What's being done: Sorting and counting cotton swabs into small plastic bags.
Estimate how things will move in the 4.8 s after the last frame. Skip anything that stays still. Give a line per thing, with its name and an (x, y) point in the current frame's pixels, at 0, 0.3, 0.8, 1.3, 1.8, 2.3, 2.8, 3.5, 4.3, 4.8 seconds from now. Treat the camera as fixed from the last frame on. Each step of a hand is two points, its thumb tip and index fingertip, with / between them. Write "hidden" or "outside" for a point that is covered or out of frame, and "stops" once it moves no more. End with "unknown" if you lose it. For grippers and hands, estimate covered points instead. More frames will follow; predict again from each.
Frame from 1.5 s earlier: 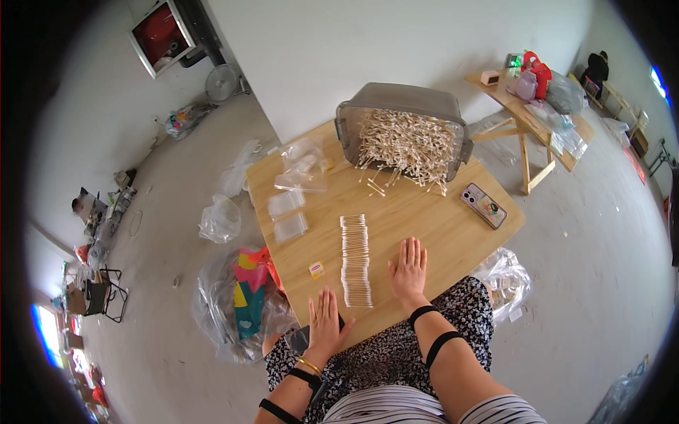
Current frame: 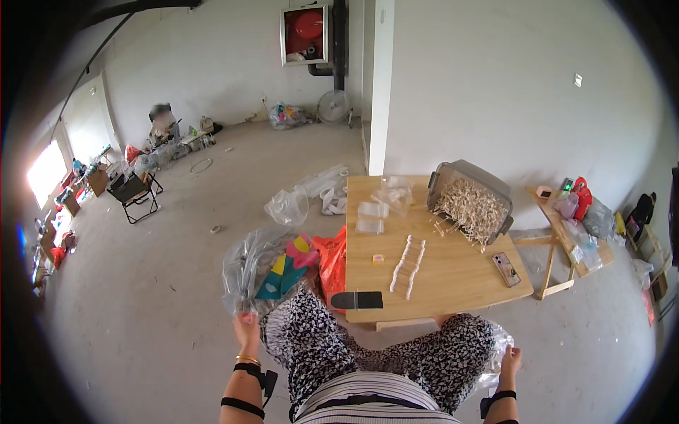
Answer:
left hand: (253, 312)/(245, 315) (309, 318)/(297, 315) (360, 377)/(357, 376) (314, 332)/(304, 324) (384, 341)/(380, 330) (380, 317)/(377, 311) (401, 311)/(396, 288) (398, 314)/(393, 291) (397, 312)/(383, 288) (369, 299)/(356, 281)
right hand: (509, 344)/(510, 351) (480, 341)/(489, 345) (443, 374)/(444, 369) (488, 339)/(488, 348) (401, 306)/(404, 306) (400, 304)/(402, 290) (402, 301)/(402, 290) (407, 299)/(405, 290) (387, 314)/(405, 293) (384, 312)/(403, 292)

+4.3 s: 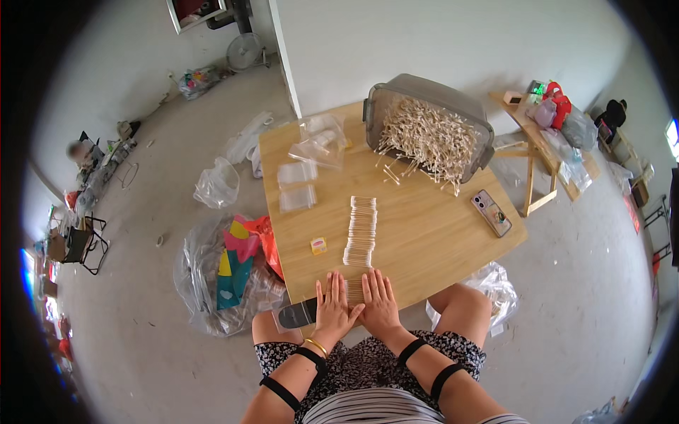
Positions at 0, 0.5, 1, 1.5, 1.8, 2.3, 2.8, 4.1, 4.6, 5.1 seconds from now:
small yellow paper label: (318, 246) (318, 246) (316, 244) (313, 248) (316, 281) (336, 291) (341, 285) (311, 305) (303, 310) (305, 310)
bunch of cotton swabs: (354, 289) (355, 290) (354, 291) (354, 291) (354, 291) (351, 295) (349, 295) (320, 308) (310, 311) (307, 311)
left hand: (364, 305)/(339, 275) (325, 299)/(303, 278) (315, 250)/(306, 243) (313, 250)/(304, 243) (313, 279)/(309, 277) (330, 284)/(329, 280) (337, 280)/(333, 277) (305, 308)/(300, 311) (285, 307)/(276, 305) (299, 305)/(299, 308)

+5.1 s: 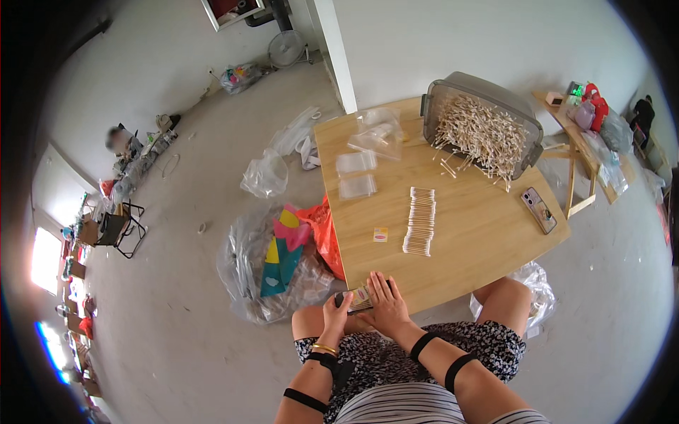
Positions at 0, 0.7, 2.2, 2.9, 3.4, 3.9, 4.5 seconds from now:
bunch of cotton swabs: (418, 244) (418, 244) (419, 259) stops
left hand: (351, 292)/(349, 296) (368, 289)/(357, 280) unknown
right hand: (358, 316)/(369, 278) (416, 267)/(420, 248) (428, 253)/(420, 247) (438, 262)/(438, 247) (432, 264)/(433, 248) stops

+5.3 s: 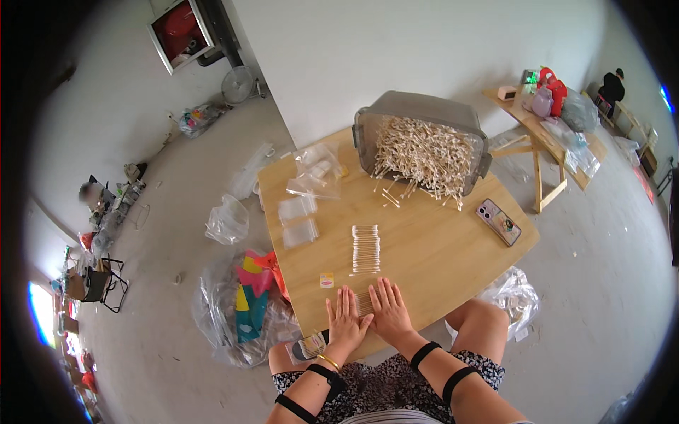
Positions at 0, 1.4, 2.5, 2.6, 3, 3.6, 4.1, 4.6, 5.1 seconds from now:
bunch of cotton swabs: (364, 301) (344, 334) (327, 341) (329, 339) hidden hidden hidden hidden hidden
bunch of cotton swabs: (366, 259) (366, 259) (366, 259) (366, 259) (366, 259) (366, 255) (365, 275) (370, 281) (366, 287)
left hand: (370, 315)/(347, 291) (303, 330)/(308, 343) (304, 330)/(311, 336) (303, 331)/(309, 337) (314, 330)/(299, 321) (375, 339)/(363, 319) (378, 299)/(365, 273) (381, 299)/(364, 275) (382, 307)/(366, 281)
right hand: (365, 315)/(373, 285) (346, 346)/(347, 315) (327, 356)/(332, 320) (330, 355)/(333, 319) (374, 290)/(376, 269) (376, 259)/(372, 253) (376, 275)/(370, 269) (375, 253)/(372, 249) (374, 274)/(373, 273)

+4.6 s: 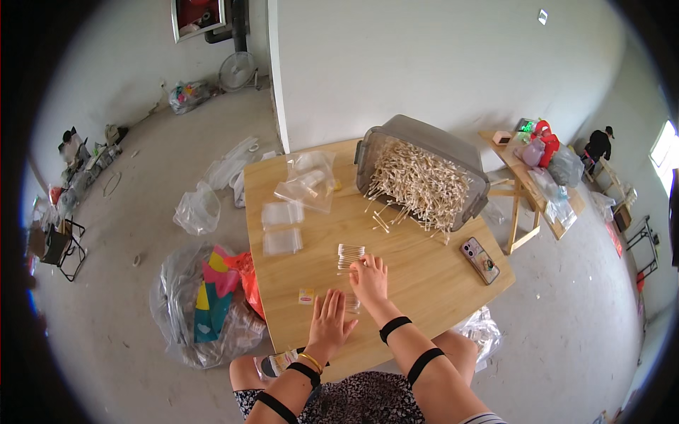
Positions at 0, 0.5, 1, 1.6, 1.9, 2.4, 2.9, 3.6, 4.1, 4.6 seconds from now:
bunch of cotton swabs: (349, 303) (344, 309) (353, 316) (340, 321) (344, 324) (339, 321) (333, 329) (308, 356) (301, 357) hidden
left hand: (355, 321)/(341, 295) (356, 329)/(342, 302) (354, 337)/(340, 308) (350, 336)/(325, 306) (351, 336)/(331, 307) (329, 317)/(310, 292) (258, 340)/(250, 332) (267, 341)/(279, 348) (264, 344)/(271, 356) (258, 345)/(263, 351)
right hand: (353, 274)/(351, 269) (350, 295)/(350, 294) (366, 327)/(373, 307) (342, 337)/(351, 304) (341, 336)/(350, 304) (336, 338)/(347, 304) (329, 349)/(336, 315) (314, 366)/(313, 338) (306, 372)/(314, 338) (311, 362)/(313, 332)

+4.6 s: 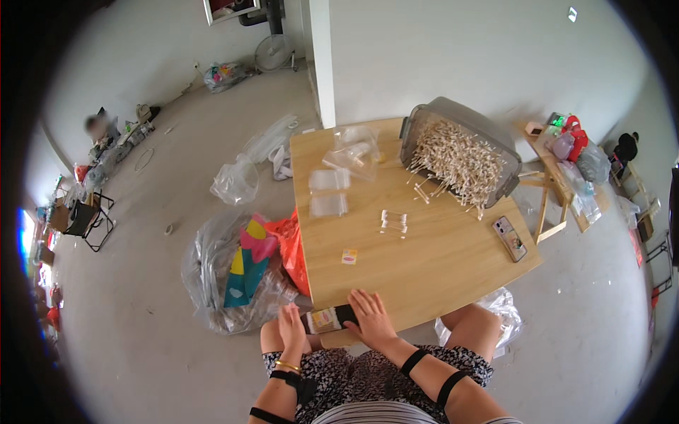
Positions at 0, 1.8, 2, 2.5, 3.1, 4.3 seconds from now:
bunch of cotton swabs: (394, 223) (382, 272) (394, 276) (394, 279) (387, 286) (347, 315)
left hand: (298, 303)/(301, 312) (391, 308)/(381, 282) (398, 301)/(386, 271) (392, 300)/(374, 269) (393, 297)/(373, 270) (309, 302)/(317, 314)
right hand: (348, 323)/(354, 293) (389, 265)/(389, 264) (404, 263)/(403, 259) (391, 300)/(404, 271) (380, 301)/(390, 268) (350, 324)/(352, 298)

